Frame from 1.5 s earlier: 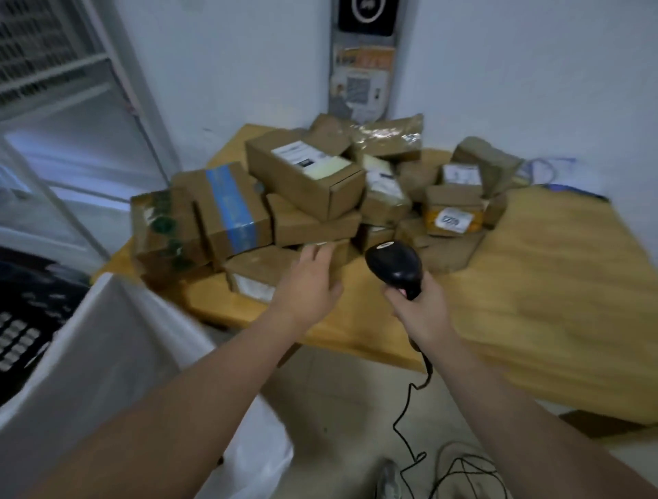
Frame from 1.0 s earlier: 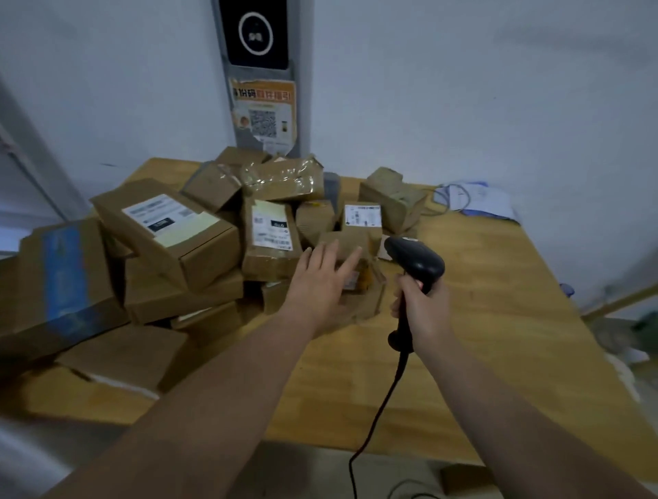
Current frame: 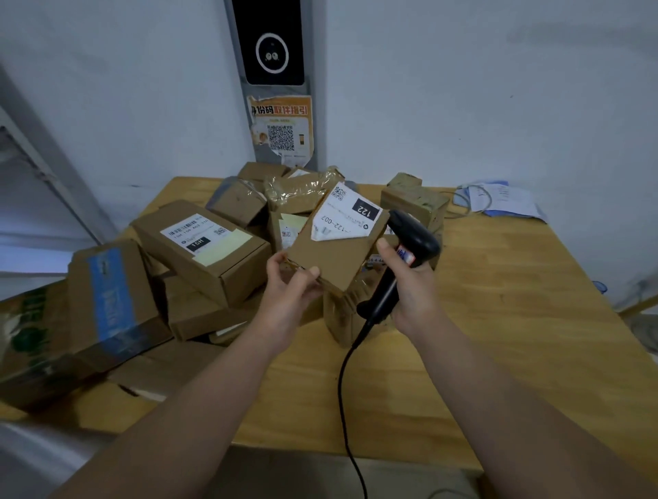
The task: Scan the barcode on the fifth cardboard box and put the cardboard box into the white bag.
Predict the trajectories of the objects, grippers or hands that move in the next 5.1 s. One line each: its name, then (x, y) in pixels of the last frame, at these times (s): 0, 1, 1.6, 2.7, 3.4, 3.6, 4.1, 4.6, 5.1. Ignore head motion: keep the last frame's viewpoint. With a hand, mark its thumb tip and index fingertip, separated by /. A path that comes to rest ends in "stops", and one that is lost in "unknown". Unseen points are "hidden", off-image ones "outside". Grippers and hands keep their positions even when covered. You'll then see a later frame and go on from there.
black barcode scanner: (405, 255) (407, 223) (401, 272) (394, 276) (399, 278) (401, 279) (398, 279) (294, 334) outside
small cardboard box with orange tape: (337, 236) (328, 279) (338, 271) (329, 245) (334, 248) (333, 246) (332, 249) (195, 348) outside
left hand: (317, 270)/(297, 248) (330, 258)/(319, 245) (345, 252)/(298, 205) (320, 227)/(304, 198) (323, 229)/(306, 202) (322, 228)/(305, 202) (323, 229)/(303, 203) (214, 332)/(175, 314) outside
right hand: (374, 244)/(380, 236) (369, 248)/(383, 228) (364, 285)/(370, 274) (370, 285)/(380, 302) (377, 290)/(386, 307) (380, 292)/(388, 310) (377, 290)/(385, 305) (270, 359)/(287, 379) outside

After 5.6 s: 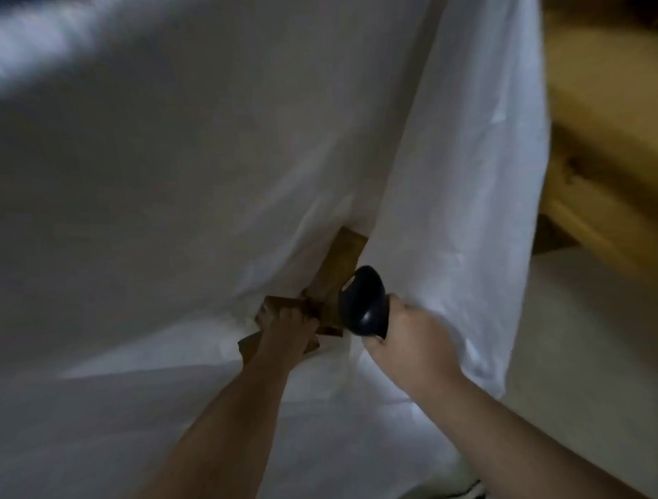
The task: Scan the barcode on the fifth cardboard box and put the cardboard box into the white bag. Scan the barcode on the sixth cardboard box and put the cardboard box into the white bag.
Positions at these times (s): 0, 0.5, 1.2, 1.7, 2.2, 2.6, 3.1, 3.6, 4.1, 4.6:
black barcode scanner: (364, 302) (379, 312) hidden hidden hidden hidden hidden hidden hidden hidden
left hand: (309, 338)/(309, 319) (302, 325)/(302, 318) unknown
right hand: (362, 320)/(376, 308) (375, 332)/(390, 324) unknown

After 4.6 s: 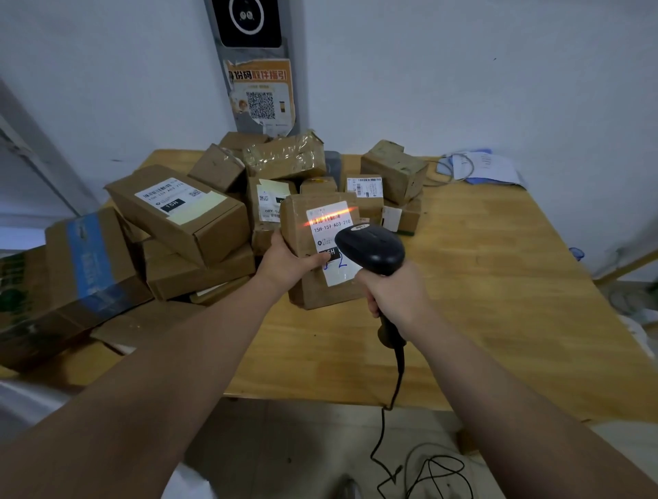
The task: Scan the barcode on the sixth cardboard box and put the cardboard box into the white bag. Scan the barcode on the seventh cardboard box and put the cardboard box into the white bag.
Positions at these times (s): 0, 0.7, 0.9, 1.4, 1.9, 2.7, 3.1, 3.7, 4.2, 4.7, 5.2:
black barcode scanner: (374, 254) (373, 256) (352, 251) (120, 357) (70, 491) outside outside (77, 464) (199, 366) (256, 204) (229, 181)
clear-taped cardboard box marked 2: (324, 249) (319, 251) (312, 244) (59, 382) outside outside outside outside stops
left hand: (328, 254)/(286, 227) (324, 255)/(281, 231) (319, 252)/(271, 227) (53, 414)/outside outside outside outside outside (106, 381)/(114, 360) (172, 219)/(152, 236) (174, 210)/(174, 228)
right hand: (358, 278)/(367, 289) (354, 279)/(363, 291) (332, 274)/(343, 290) (95, 398)/(111, 414) outside outside outside (83, 492)/(77, 496) (189, 396)/(190, 403) (238, 223)/(245, 222) (205, 190)/(215, 190)

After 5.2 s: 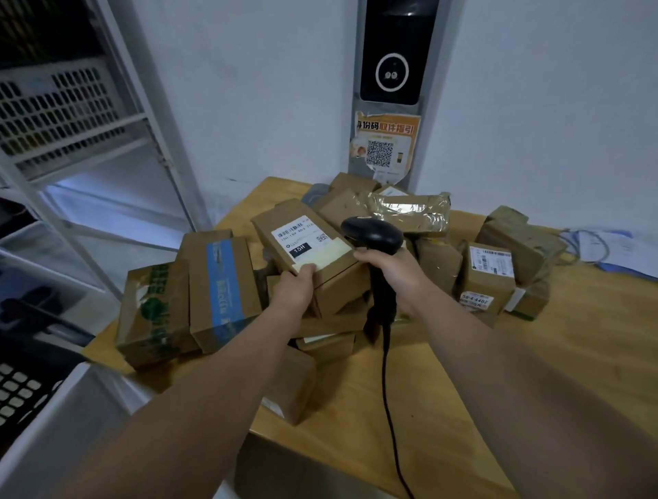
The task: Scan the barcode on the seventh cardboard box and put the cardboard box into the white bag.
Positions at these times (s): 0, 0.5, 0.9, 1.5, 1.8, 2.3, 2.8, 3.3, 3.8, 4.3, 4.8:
black barcode scanner: (375, 245) (395, 278) (425, 301) (474, 305) (508, 333) (522, 343) (467, 331) (220, 412) (171, 491) (232, 485) (235, 477)
long cardboard box with white and pale yellow label: (311, 253) (341, 233) (362, 251) (400, 260) (407, 265) (413, 270) (381, 265) (93, 398) outside (191, 487) (185, 481)
left hand: (310, 260)/(300, 272) (317, 275)/(301, 262) (345, 269)/(331, 278) (399, 295)/(378, 274) (417, 307)/(388, 280) (426, 312)/(391, 281) (401, 314)/(362, 288) (124, 473)/(71, 443) outside outside/(160, 491) (189, 480)/(176, 483)
right hand: (353, 252)/(355, 249) (362, 288)/(370, 268) (391, 330)/(392, 303) (440, 312)/(445, 340) (463, 325)/(488, 377) (480, 361)/(499, 390) (430, 346)/(440, 364) (192, 449)/(204, 467) outside outside/(243, 485) (254, 489)/(244, 471)

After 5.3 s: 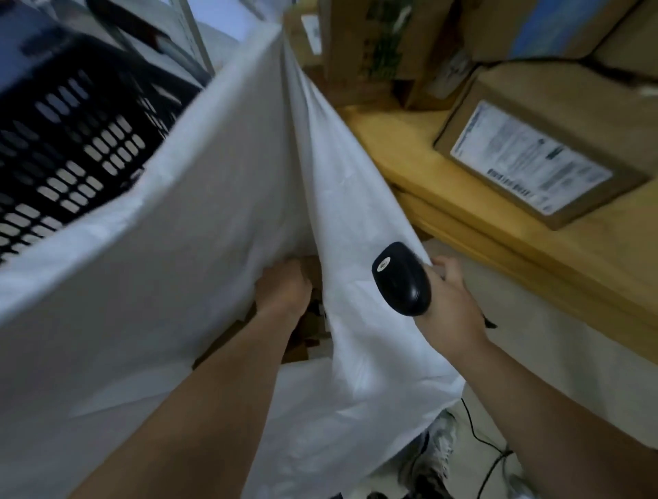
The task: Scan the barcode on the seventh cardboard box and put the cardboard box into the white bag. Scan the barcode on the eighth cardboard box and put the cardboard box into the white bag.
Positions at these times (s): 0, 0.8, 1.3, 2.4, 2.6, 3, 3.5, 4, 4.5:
black barcode scanner: (402, 280) outside outside outside outside outside outside outside outside
cardboard box with large white shipping label: (545, 142) (545, 142) (524, 147) outside outside outside outside outside outside
left hand: (299, 271)/(295, 278) (611, 181)/(657, 86) (604, 193)/outside outside outside outside outside outside outside
right hand: (425, 303)/(412, 274) outside outside outside outside outside outside outside outside

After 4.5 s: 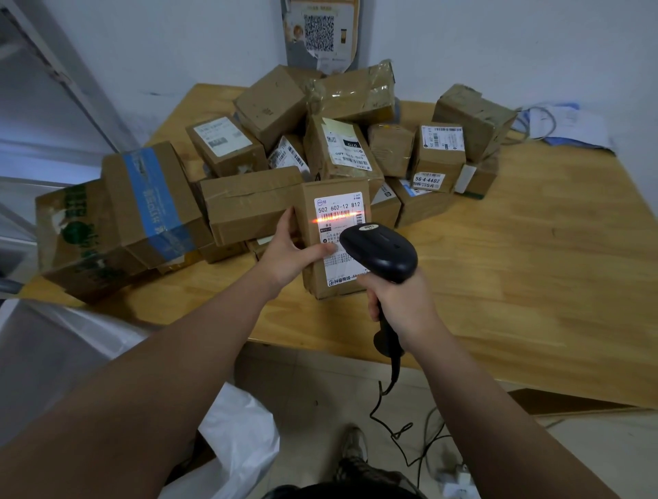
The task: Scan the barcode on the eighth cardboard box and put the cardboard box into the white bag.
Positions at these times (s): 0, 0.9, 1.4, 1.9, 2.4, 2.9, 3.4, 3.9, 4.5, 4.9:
black barcode scanner: (381, 257) (403, 260) (386, 300) (377, 278) (370, 285) (231, 333) (129, 428) (152, 431) (156, 416) (190, 346)
cardboard box with large white shipping label: (336, 238) (330, 232) (326, 240) (323, 244) (319, 248) (145, 313) (99, 455) (134, 497) outside hidden
left hand: (335, 244)/(294, 206) (339, 246)/(300, 181) (332, 247)/(302, 203) (330, 248)/(295, 200) (328, 249)/(291, 200) (184, 323)/(114, 266) (127, 455)/(83, 433) outside/(153, 459) (134, 454)/(137, 448) (129, 385)/(134, 360)
right hand: (359, 277)/(369, 295) (371, 285)/(384, 304) (354, 317)/(364, 344) (350, 297)/(360, 318) (343, 304)/(353, 322) (199, 371)/(206, 379) (124, 456)/(137, 423) (152, 446)/(160, 427) (157, 433)/(161, 413) (177, 373)/(191, 343)

